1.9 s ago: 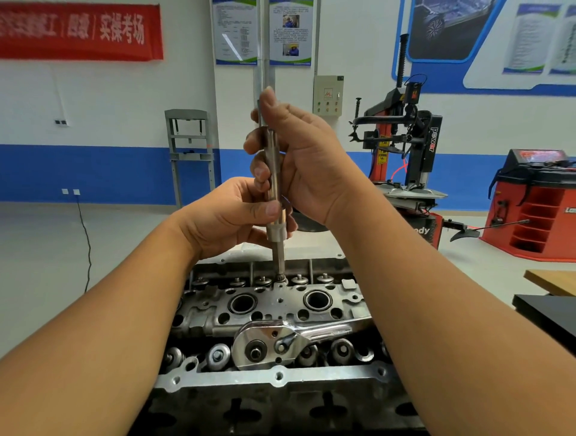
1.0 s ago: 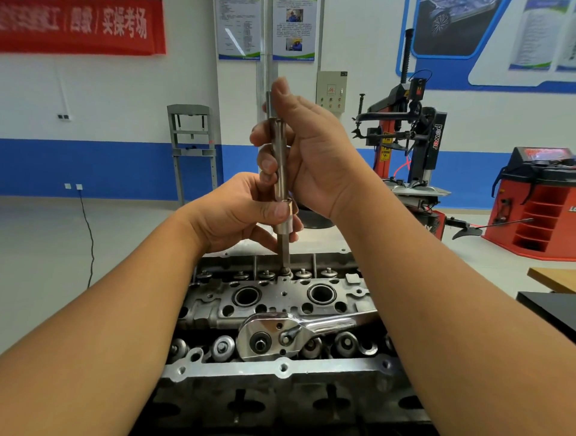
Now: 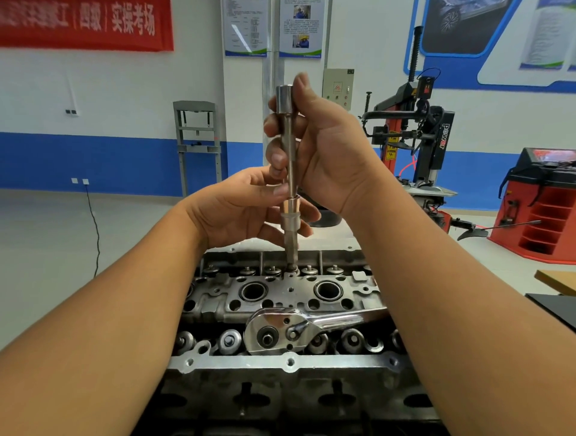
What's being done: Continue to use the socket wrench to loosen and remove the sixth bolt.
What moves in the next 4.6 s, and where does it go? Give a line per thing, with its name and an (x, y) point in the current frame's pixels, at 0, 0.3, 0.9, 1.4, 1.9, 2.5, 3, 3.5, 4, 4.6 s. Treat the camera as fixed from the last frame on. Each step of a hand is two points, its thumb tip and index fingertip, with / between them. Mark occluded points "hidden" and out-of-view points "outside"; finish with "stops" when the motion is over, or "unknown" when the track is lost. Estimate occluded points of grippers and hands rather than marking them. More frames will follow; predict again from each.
left hand: (298, 194)/(309, 194) (301, 209)/(304, 194) (304, 194)/(307, 205) (302, 184)/(310, 198) (297, 178)/(311, 186) (297, 173)/(311, 181) (293, 170)/(304, 169) (296, 175)/(312, 177) (296, 179)/(311, 178) (294, 172)/(303, 171)
right hand: (290, 83)/(270, 116) (286, 80)/(283, 110) (277, 89)/(279, 114) (285, 84)/(267, 115) (294, 83)/(277, 115) (285, 85)/(264, 116) (276, 90)/(267, 120) (276, 86)/(270, 119) (273, 93)/(266, 114) (276, 93)/(266, 119)

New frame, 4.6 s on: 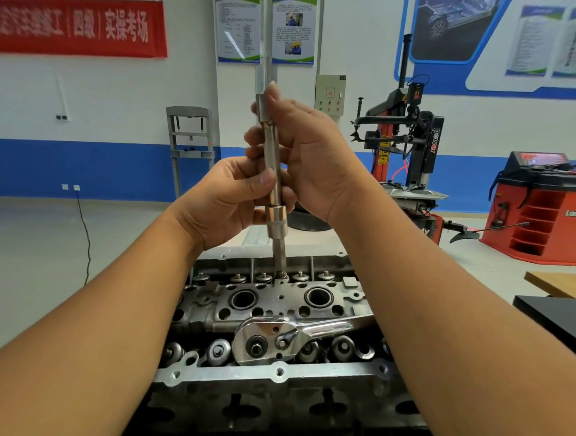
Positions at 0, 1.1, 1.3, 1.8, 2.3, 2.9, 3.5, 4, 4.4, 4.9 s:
right hand: (263, 101)/(254, 126) (270, 88)/(267, 127) (278, 84)/(268, 128) (282, 81)/(265, 125) (265, 92)/(274, 124) (280, 89)/(255, 123) (279, 87)/(257, 126) (273, 91)/(266, 123) (279, 90)/(258, 120) (272, 86)/(259, 124)

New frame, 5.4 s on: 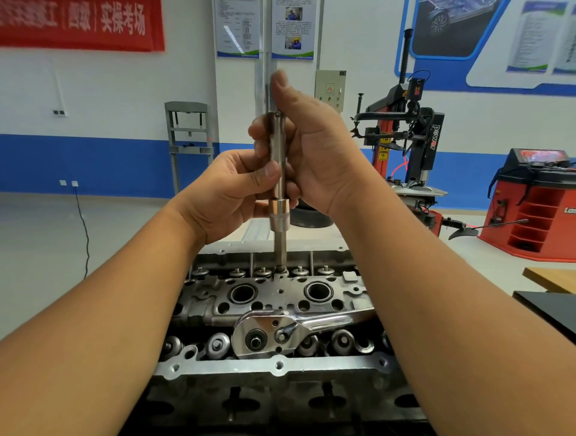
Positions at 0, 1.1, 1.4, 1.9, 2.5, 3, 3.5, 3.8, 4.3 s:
left hand: (286, 168)/(293, 174) (280, 166)/(299, 170) (286, 180)/(291, 170) (288, 181)/(301, 180) (290, 179)/(296, 178) (295, 194)/(301, 191) (289, 188)/(299, 185) (290, 191)/(304, 195) (287, 188)/(303, 196)
right hand: (269, 81)/(260, 118) (274, 79)/(263, 118) (274, 77)/(271, 112) (270, 81)/(252, 112) (265, 89)/(267, 113) (267, 83)/(269, 111) (274, 78)/(270, 113) (283, 78)/(263, 113) (280, 80)/(259, 112)

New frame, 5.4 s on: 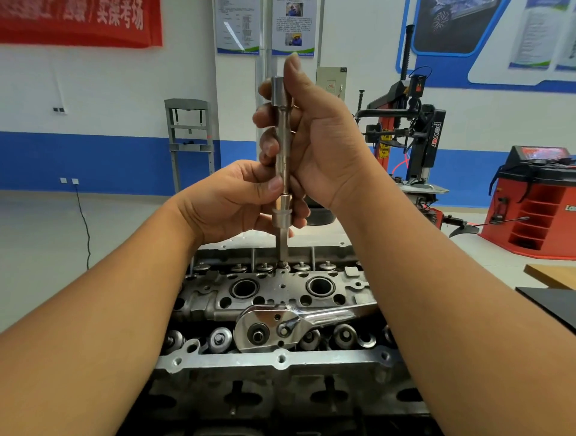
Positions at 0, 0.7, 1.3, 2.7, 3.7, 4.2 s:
left hand: (294, 189)/(305, 197) (296, 188)/(303, 192) (296, 191)/(302, 193) (282, 161)/(298, 176) (286, 158)/(294, 150) (282, 168)/(292, 163)
right hand: (281, 70)/(260, 106) (276, 70)/(277, 104) (277, 69)/(276, 102) (282, 73)/(269, 107) (272, 74)/(271, 107) (262, 85)/(265, 115)

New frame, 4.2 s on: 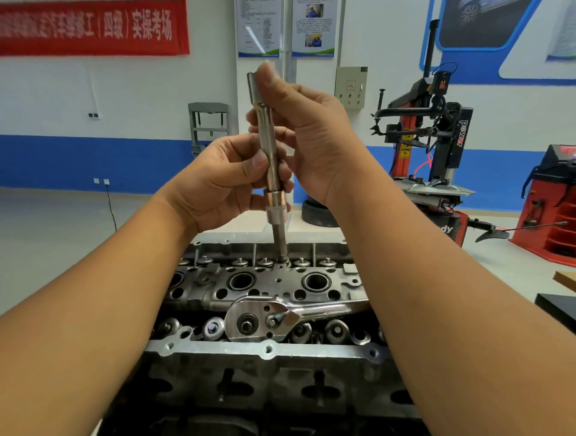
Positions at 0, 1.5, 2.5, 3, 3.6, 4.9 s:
left hand: (276, 162)/(290, 158) (276, 147)/(293, 158) (279, 162)/(297, 164) (282, 162)/(294, 162) (279, 156)/(301, 164) (279, 155)/(288, 157)
right hand: (258, 81)/(263, 111) (256, 79)/(250, 108) (258, 81)/(259, 106) (265, 71)/(256, 104) (274, 69)/(259, 109) (261, 78)/(258, 111)

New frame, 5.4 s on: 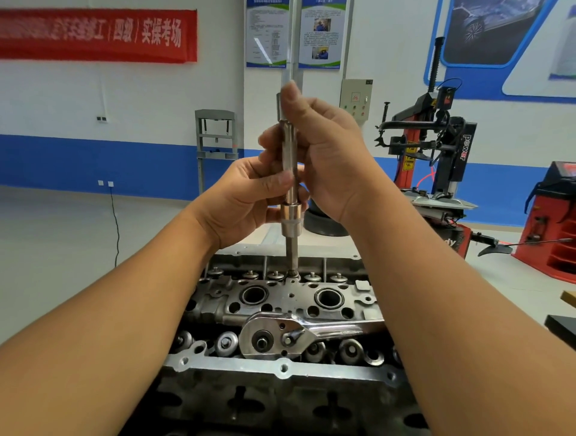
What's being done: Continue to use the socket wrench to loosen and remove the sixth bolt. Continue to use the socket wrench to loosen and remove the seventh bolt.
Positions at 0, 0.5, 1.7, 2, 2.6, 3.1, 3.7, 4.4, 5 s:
steel socket extension bar with bit: (290, 183) (291, 183) (293, 182) (291, 184) (296, 184) (307, 170) (321, 9) hidden hidden
long dark cylinder head bolt: (293, 275) (295, 276) (297, 271) (299, 272) (295, 275) (296, 271) (292, 198) hidden hidden
left hand: (296, 173)/(305, 171) (298, 170)/(308, 175) (307, 179)/(314, 192) (289, 214)/(307, 199) (273, 270)/(299, 267) (289, 268)/(307, 257) (287, 170)/(309, 160) unknown
right hand: (283, 95)/(280, 127) (286, 95)/(272, 125) (284, 95)/(282, 122) (293, 90)/(266, 125) (314, 85)/(276, 135) (344, 66)/(301, 121) outside unknown

